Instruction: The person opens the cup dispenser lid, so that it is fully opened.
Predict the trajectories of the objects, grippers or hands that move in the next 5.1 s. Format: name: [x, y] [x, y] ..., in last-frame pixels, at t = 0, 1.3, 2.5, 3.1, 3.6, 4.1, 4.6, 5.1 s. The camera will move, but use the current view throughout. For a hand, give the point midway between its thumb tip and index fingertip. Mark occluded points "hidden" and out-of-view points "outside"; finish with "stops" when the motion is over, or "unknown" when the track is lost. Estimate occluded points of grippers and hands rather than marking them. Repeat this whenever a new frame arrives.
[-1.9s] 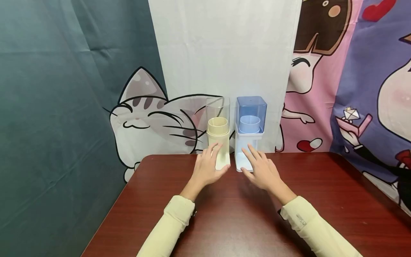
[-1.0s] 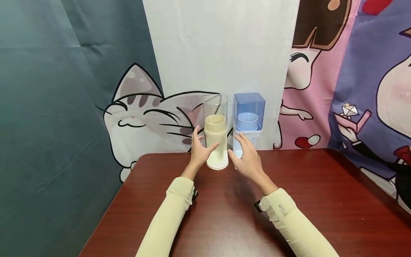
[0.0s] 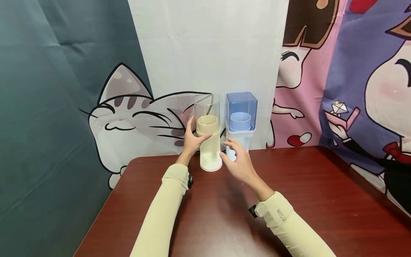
cream cup dispenser stand: [209, 141] [210, 143] [214, 161] [221, 177] [223, 181] [224, 180] [228, 180] [236, 183]
clear plastic dispenser lid: [207, 112] [208, 114] [212, 128] [220, 144] [222, 146] [224, 145] [230, 145] [239, 149]
left hand: [201, 124] [201, 128] [206, 146] [216, 163] [216, 170] [215, 174] [216, 174] [226, 178]
right hand: [221, 148] [222, 154] [240, 157] [248, 156] [252, 157] [256, 156] [255, 156] [267, 155]

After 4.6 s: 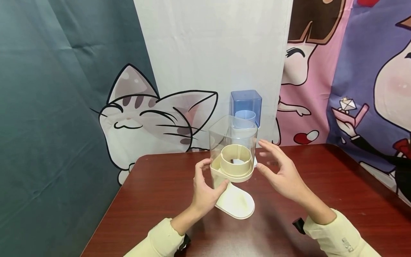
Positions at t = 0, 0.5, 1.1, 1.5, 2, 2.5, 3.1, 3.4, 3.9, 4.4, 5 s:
cream cup dispenser stand: [232, 177] [239, 179] [245, 181] stops
clear plastic dispenser lid: [234, 143] [242, 146] [249, 148] stops
left hand: [219, 171] [229, 175] [236, 184] [228, 172] [231, 173] [232, 175] [233, 176] stops
right hand: [258, 153] [270, 152] [275, 152] [274, 151] [269, 151] [265, 152] [260, 148] [261, 146] [258, 144] [259, 146] [259, 143]

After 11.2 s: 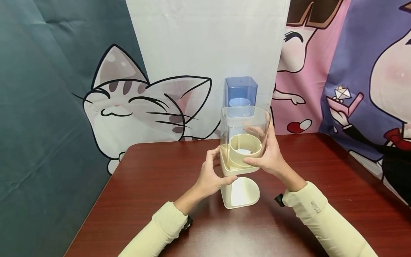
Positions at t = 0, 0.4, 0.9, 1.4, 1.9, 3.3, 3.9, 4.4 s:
right hand: [253, 134] [254, 136] [253, 129] [253, 129] [252, 130] [258, 142] [259, 138] [254, 138]

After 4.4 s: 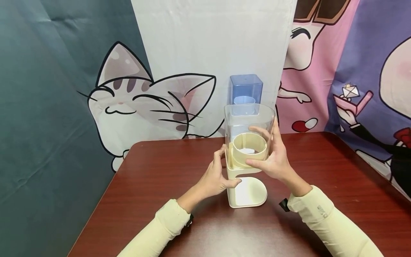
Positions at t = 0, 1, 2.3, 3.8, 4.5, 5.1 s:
right hand: [260, 138] [265, 129] [264, 131] [267, 130] [266, 127] [265, 124]

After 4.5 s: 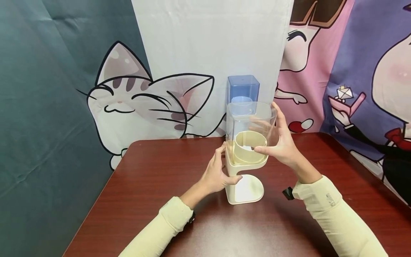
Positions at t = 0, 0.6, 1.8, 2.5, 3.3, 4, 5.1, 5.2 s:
cream cup dispenser stand: [245, 164] [245, 163] [247, 164] [246, 165] [245, 166] [238, 167] [225, 164] [225, 163]
clear plastic dispenser lid: [250, 131] [248, 129] [252, 130] [257, 129] [251, 129] [280, 118] [280, 140] [276, 142]
left hand: [235, 162] [234, 162] [236, 160] [234, 161] [233, 160] [223, 161] [210, 150] [212, 151]
right hand: [262, 126] [261, 122] [263, 121] [270, 122] [267, 124] [300, 115] [298, 138] [294, 141]

